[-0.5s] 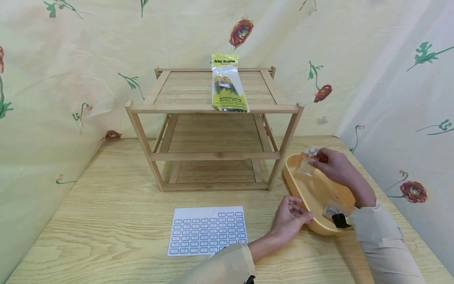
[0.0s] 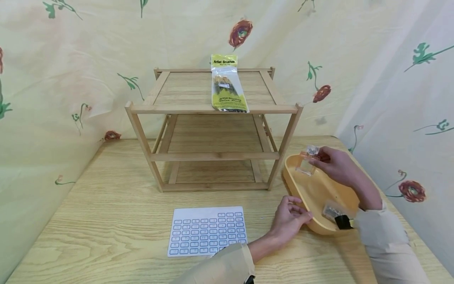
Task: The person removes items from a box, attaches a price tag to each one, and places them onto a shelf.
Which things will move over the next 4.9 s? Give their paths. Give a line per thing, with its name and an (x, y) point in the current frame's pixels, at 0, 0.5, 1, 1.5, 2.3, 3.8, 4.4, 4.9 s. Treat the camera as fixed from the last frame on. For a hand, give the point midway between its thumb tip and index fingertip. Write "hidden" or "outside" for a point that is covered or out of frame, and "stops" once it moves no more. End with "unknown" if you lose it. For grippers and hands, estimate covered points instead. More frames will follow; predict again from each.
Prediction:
glass perfume bottle: (308, 162) (310, 164) (308, 170) (302, 175) (286, 181) (266, 190) (263, 193) (263, 192)
left hand: (315, 207) (315, 207) (315, 207) (315, 211) (305, 221) (236, 194) (219, 195) (210, 195)
right hand: (320, 162) (323, 165) (322, 171) (317, 175) (298, 183) (278, 189) (275, 190) (274, 190)

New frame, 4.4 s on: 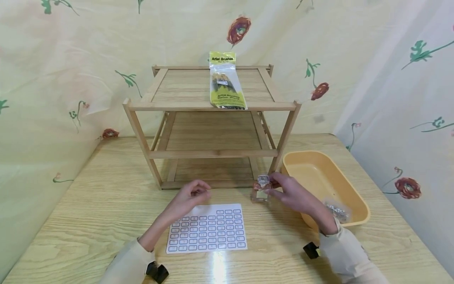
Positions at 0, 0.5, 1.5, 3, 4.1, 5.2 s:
left hand: (217, 192) (209, 193) (206, 193) (192, 203) (184, 207) (183, 208)
right hand: (273, 188) (272, 187) (272, 187) (253, 206) (245, 207) (245, 208)

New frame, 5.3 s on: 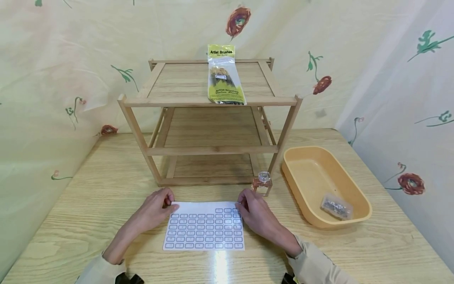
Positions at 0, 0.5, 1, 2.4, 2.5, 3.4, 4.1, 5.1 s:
left hand: (182, 205) (185, 201) (189, 198) (225, 199) (225, 199) (224, 199) (229, 199) (231, 200)
right hand: (245, 205) (244, 202) (245, 201) (244, 198) (244, 199) (231, 205) stops

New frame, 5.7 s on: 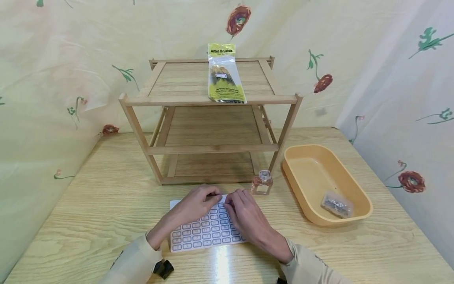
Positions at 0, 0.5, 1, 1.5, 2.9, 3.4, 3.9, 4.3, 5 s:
small price sticker: (221, 204) (223, 204) (223, 203) (224, 201) (233, 199) (235, 197) (238, 197) (243, 195) (255, 192)
left hand: (229, 199) (230, 198) (231, 200) (230, 203) (232, 204) (239, 197) (242, 198) (246, 196) (258, 191)
right hand: (234, 205) (232, 205) (234, 204) (239, 203) (246, 201) (248, 199) (250, 198) (255, 196) (267, 193)

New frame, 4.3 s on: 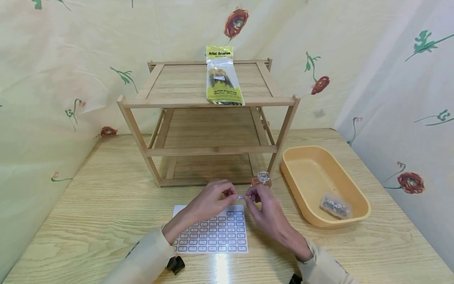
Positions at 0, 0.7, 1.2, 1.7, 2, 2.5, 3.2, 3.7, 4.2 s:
small price sticker: (241, 196) (253, 193) (257, 192) (259, 188) stops
left hand: (245, 198) (257, 193) (262, 190) (264, 189) stops
right hand: (254, 198) (265, 194) (271, 192) (273, 190) stops

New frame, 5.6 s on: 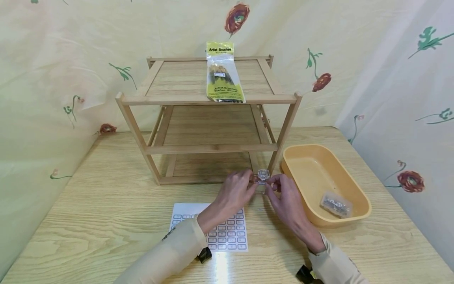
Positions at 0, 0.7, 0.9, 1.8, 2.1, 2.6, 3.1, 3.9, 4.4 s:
glass perfume bottle: (262, 183) (261, 183) (262, 183) (261, 184) (261, 184) (261, 181) (261, 176) (253, 165) (250, 160)
small price sticker: (261, 183) (261, 183) (261, 183) (262, 181) (262, 180) (263, 177) (262, 172) (253, 162) (251, 156)
left hand: (262, 182) (264, 184) (265, 183) (264, 180) (263, 180) (252, 179) (233, 174) (196, 163) (170, 157)
right hand: (276, 185) (276, 182) (273, 183) (272, 187) (273, 186) (275, 183) (274, 178) (267, 168) (265, 163)

